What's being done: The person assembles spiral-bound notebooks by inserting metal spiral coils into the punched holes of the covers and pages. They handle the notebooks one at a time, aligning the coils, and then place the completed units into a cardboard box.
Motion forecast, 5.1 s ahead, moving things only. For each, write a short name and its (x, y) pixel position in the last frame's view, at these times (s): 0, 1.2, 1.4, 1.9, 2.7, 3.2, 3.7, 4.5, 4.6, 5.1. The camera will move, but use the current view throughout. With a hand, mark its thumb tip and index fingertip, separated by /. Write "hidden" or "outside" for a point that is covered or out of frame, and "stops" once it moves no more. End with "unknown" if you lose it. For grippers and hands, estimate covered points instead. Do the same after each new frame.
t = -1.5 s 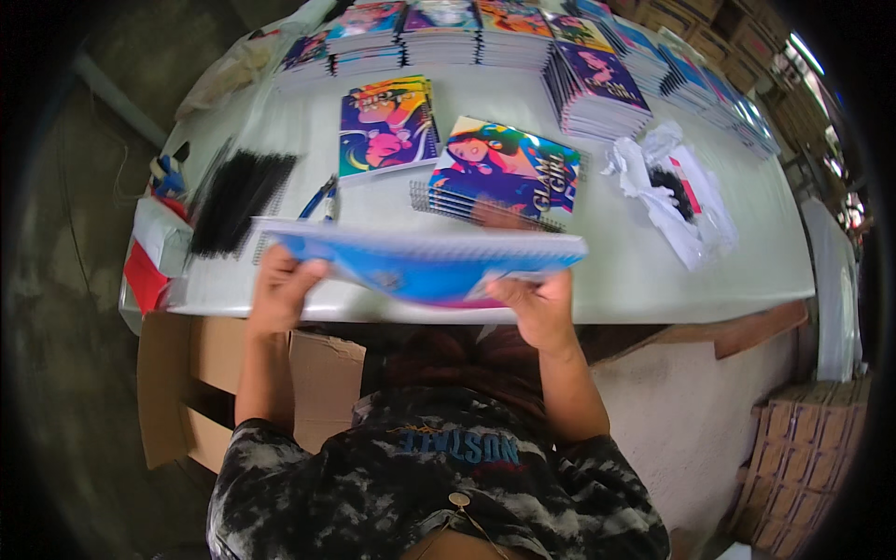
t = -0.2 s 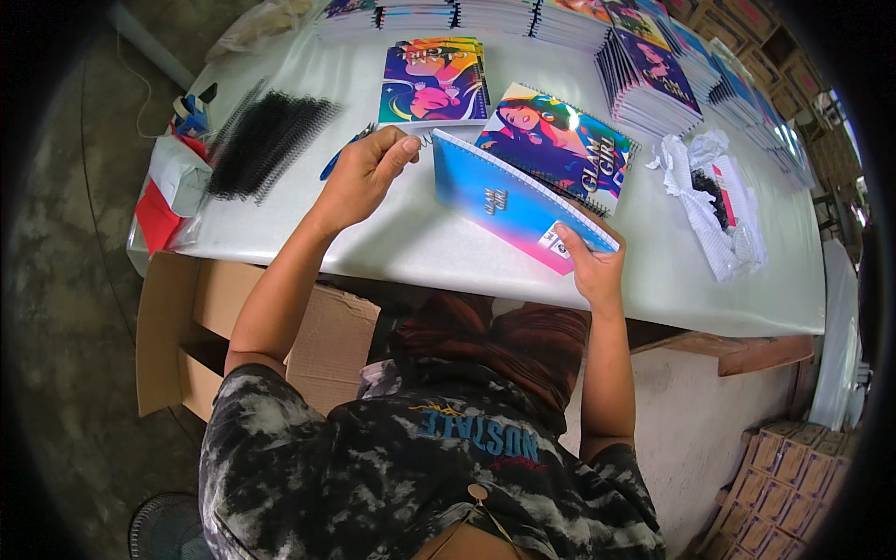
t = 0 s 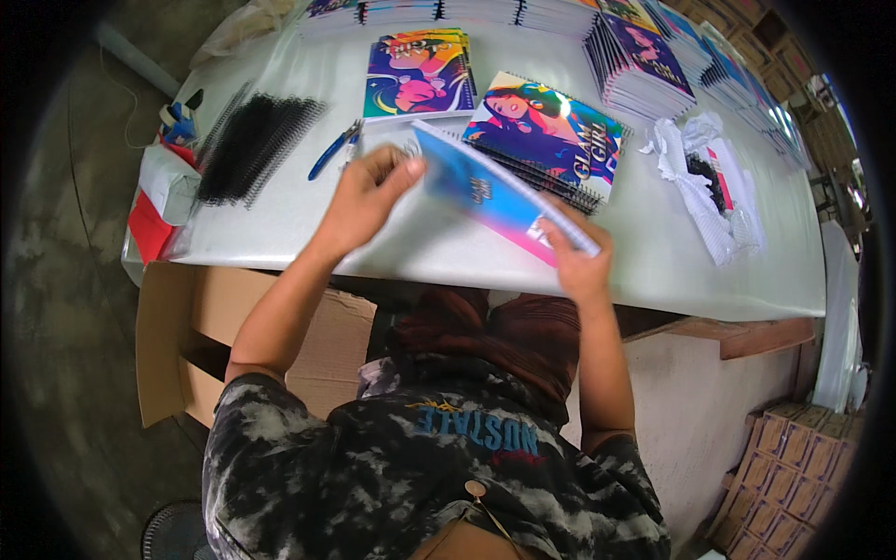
Glam Girl notebook: (497, 199) (527, 209) (526, 209) (525, 216) (501, 232) (489, 234) (469, 254) (468, 260) (455, 259) (486, 255)
black spiral coil: (406, 148) (429, 142) (353, 147) (408, 135) (428, 161) (421, 165) (374, 180) (384, 200) (377, 202) (410, 190)
left hand: (421, 166)/(411, 188) (419, 145)/(417, 165) (431, 146)/(425, 173) (432, 153)/(434, 133) (411, 171)/(423, 149) (442, 221)/(431, 143) (440, 273)/(399, 181) (427, 279)/(371, 191) (432, 257)/(365, 160) (464, 232)/(424, 134)
right hand: (533, 233)/(538, 200) (576, 229)/(579, 203) (574, 231)/(576, 206) (572, 241)/(572, 216) (549, 257)/(542, 231) (543, 260)/(534, 237) (509, 277)/(510, 253) (495, 278)/(500, 254) (497, 278)/(500, 254) (529, 266)/(529, 245)

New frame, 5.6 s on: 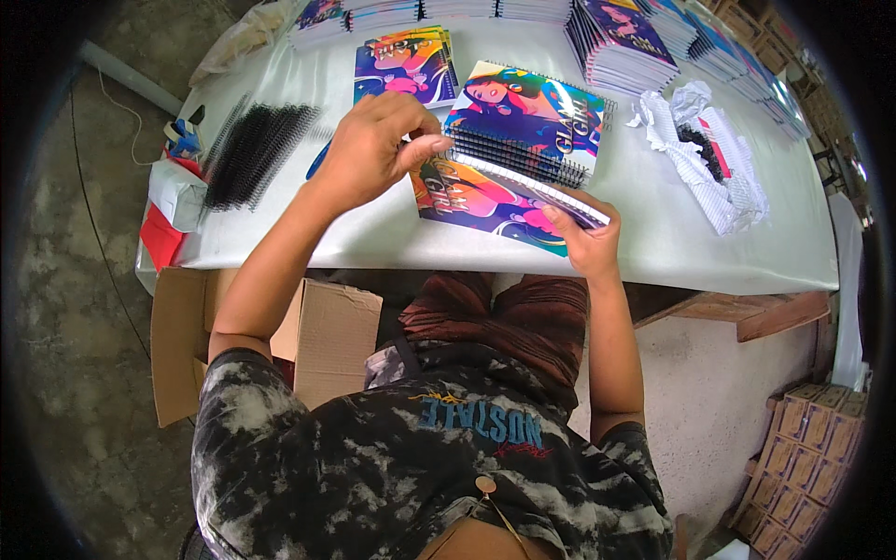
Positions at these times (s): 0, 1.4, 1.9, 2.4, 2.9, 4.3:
Glam Girl notebook: (507, 203) (478, 223) (462, 227) (483, 232) (477, 227) (444, 205)
black spiral coil: (437, 151) (421, 175) (400, 192) (411, 177) (450, 198) (438, 202)
left hand: (448, 147)/(424, 142) (463, 283)/(437, 194) (466, 279)/(425, 173) (480, 276)/(430, 167) (489, 280)/(459, 167) (466, 260)/(415, 129)
right hand: (546, 211)/(543, 190) (515, 236)/(504, 214) (507, 238)/(487, 217) (507, 235)/(494, 211) (507, 232)/(497, 209) (488, 243)/(468, 205)

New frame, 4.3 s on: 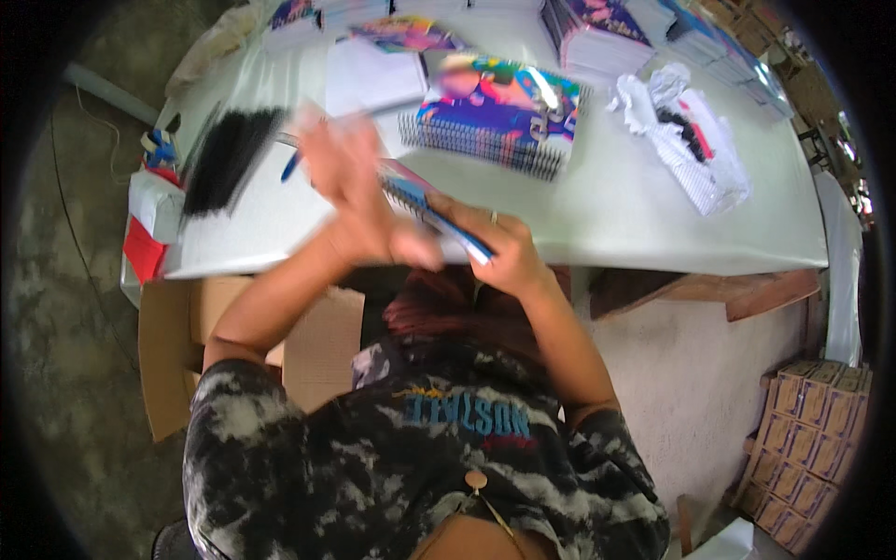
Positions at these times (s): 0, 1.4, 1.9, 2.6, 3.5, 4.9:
Glam Girl notebook: (413, 199) (373, 180) (463, 152) (456, 235) (517, 70) (569, 113)
black spiral coil: (403, 196) (374, 155) (494, 211) (470, 170) (533, 22) hidden
Glam Girl notebook: (375, 78) (375, 78) (375, 78) (375, 78) (375, 78) (363, 58)
colorful illustrated front cover: (406, 35) (406, 35) (406, 35) (406, 35) hidden (460, 20)
left hand: (438, 253)/(374, 124) (481, 295)/(457, 165) (495, 268)/(479, 171) (443, 175)/(455, 160) (466, 51)/(446, 39) (381, 99)/(394, 74)
right hand: (461, 234)/(436, 197) (450, 233)/(439, 195) (435, 245)/(477, 142) (469, 187)/(472, 177) (602, 112)/(631, 98) (490, 43)/(485, 30)

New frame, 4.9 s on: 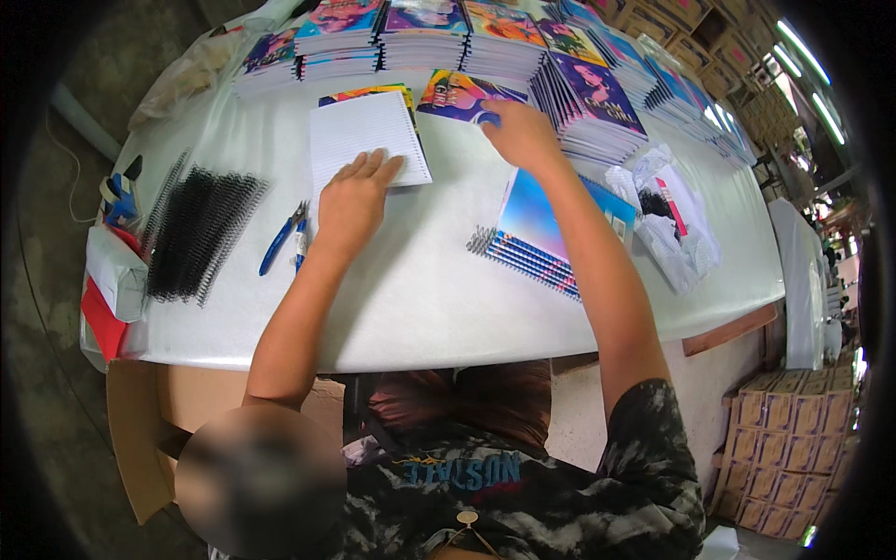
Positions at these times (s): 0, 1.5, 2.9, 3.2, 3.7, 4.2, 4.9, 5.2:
Glam Girl notebook: (367, 139) (367, 157) (464, 326) (417, 295) (469, 289) (476, 294) (506, 303) (511, 305)
colorful illustrated front cover: (469, 98) (392, 121) hidden hidden hidden hidden hidden hidden
left hand: (378, 185)/(395, 158) (380, 176)/(380, 165) (465, 390)/(433, 334) (317, 354)/(313, 337) (388, 289)/(384, 246) (392, 286)/(390, 249) (230, 264)/(219, 261) (211, 256)/(200, 250)
right hand: (496, 128)/(491, 111) (414, 86)/(426, 71) (444, 387)/(456, 328) (459, 338)/(530, 252) (517, 297)/(531, 263) (510, 298)/(512, 275) (538, 290)/(541, 265) (535, 291)/(536, 268)

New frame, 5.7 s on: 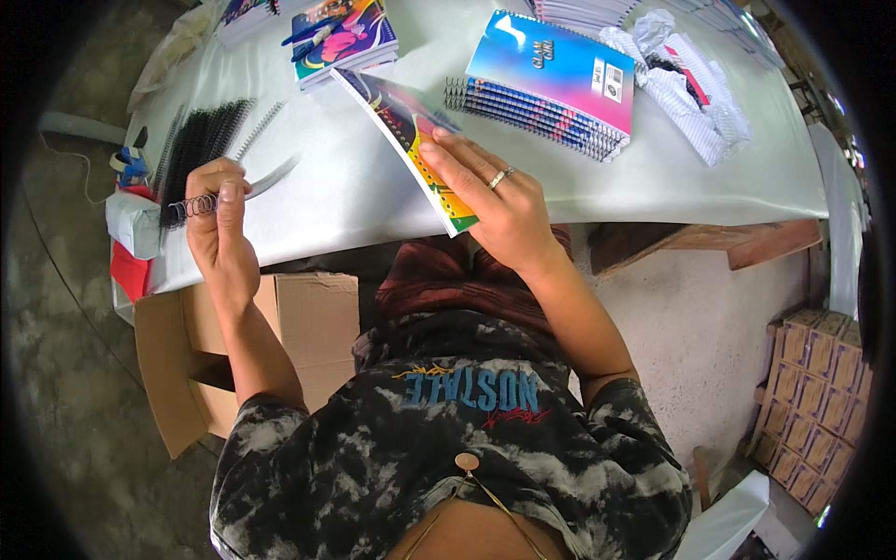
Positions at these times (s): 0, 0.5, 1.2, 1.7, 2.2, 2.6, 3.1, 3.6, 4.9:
Glam Girl notebook: (409, 140) (397, 147) (461, 129) (474, 132) (467, 130) (467, 138) (465, 141) (457, 141) (429, 177)
colorful illustrated front cover: (406, 133) (397, 143) (461, 132) (471, 136) (464, 136) (461, 143) (463, 145) (455, 144) (425, 183)
black spiral coil: (224, 199) (360, 212) (333, 135) (345, 129) (353, 98) (298, 156) (345, 96) (358, 68) (242, 147)
left hand: (232, 177)/(236, 161) (391, 198)/(390, 210) (365, 136)/(362, 135) (361, 122)/(365, 127) (343, 90)/(352, 124) (335, 68)/(336, 100) (346, 103)/(352, 68) (343, 109)/(351, 72) (407, 223)/(341, 127)
right hand: (458, 179)/(431, 146) (427, 209)/(409, 172) (518, 97)/(523, 81) (523, 137)/(518, 105) (526, 139)/(521, 109) (526, 155)/(515, 126) (517, 160)/(512, 136) (500, 172)/(493, 148) (482, 196)/(478, 170)

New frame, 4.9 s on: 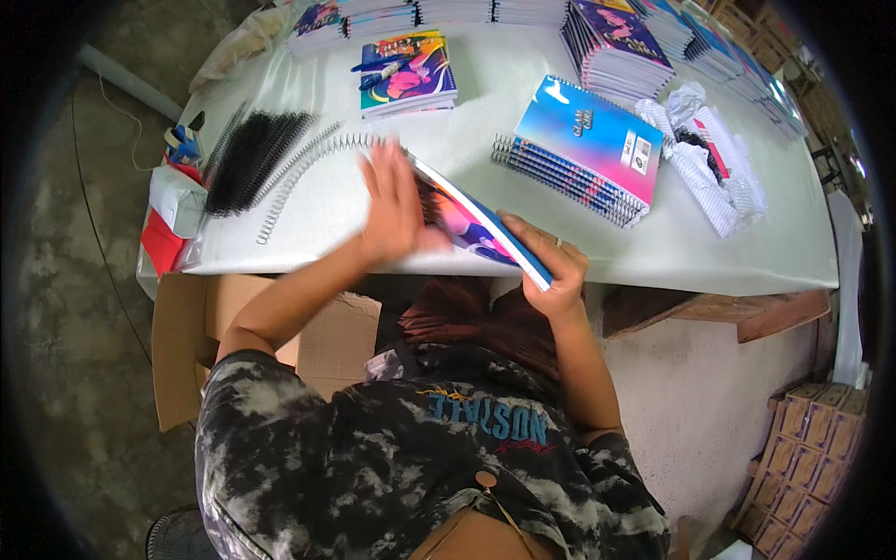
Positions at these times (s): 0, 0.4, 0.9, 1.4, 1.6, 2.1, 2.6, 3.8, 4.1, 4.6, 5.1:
Glam Girl notebook: (473, 221) (471, 236) (465, 228) (464, 217) (475, 223) (465, 243) (481, 240) (447, 208) (438, 201) (377, 180) (440, 192)
colorful illustrated front cover: (469, 225) (464, 228) (458, 232) (460, 220) (471, 227) (469, 233) (468, 240) (421, 196) (412, 190) (370, 182) (423, 184)
black spiral coil: (311, 157) (330, 172) (332, 158) (395, 162) (368, 139) (403, 199) (387, 168) (413, 176) (403, 168) (364, 164) (430, 167)
left hand: (444, 258)/(403, 160) (435, 284)/(403, 201) (441, 267)/(399, 179) (417, 137)/(345, 71) (438, 273)/(414, 184) (441, 232)/(383, 131) (477, 307)/(465, 205) (465, 312)/(471, 231) (482, 315)/(469, 219) (497, 280)/(472, 178) (509, 312)/(469, 220)
right hand: (516, 245)/(516, 222) (500, 250)/(502, 224) (495, 251)/(490, 228) (515, 234)/(501, 208) (516, 233)/(500, 206) (499, 249)/(486, 222) (511, 247)/(499, 222) (484, 238)/(477, 202) (478, 235)/(467, 199) (474, 246)/(463, 207) (467, 248)/(475, 191)

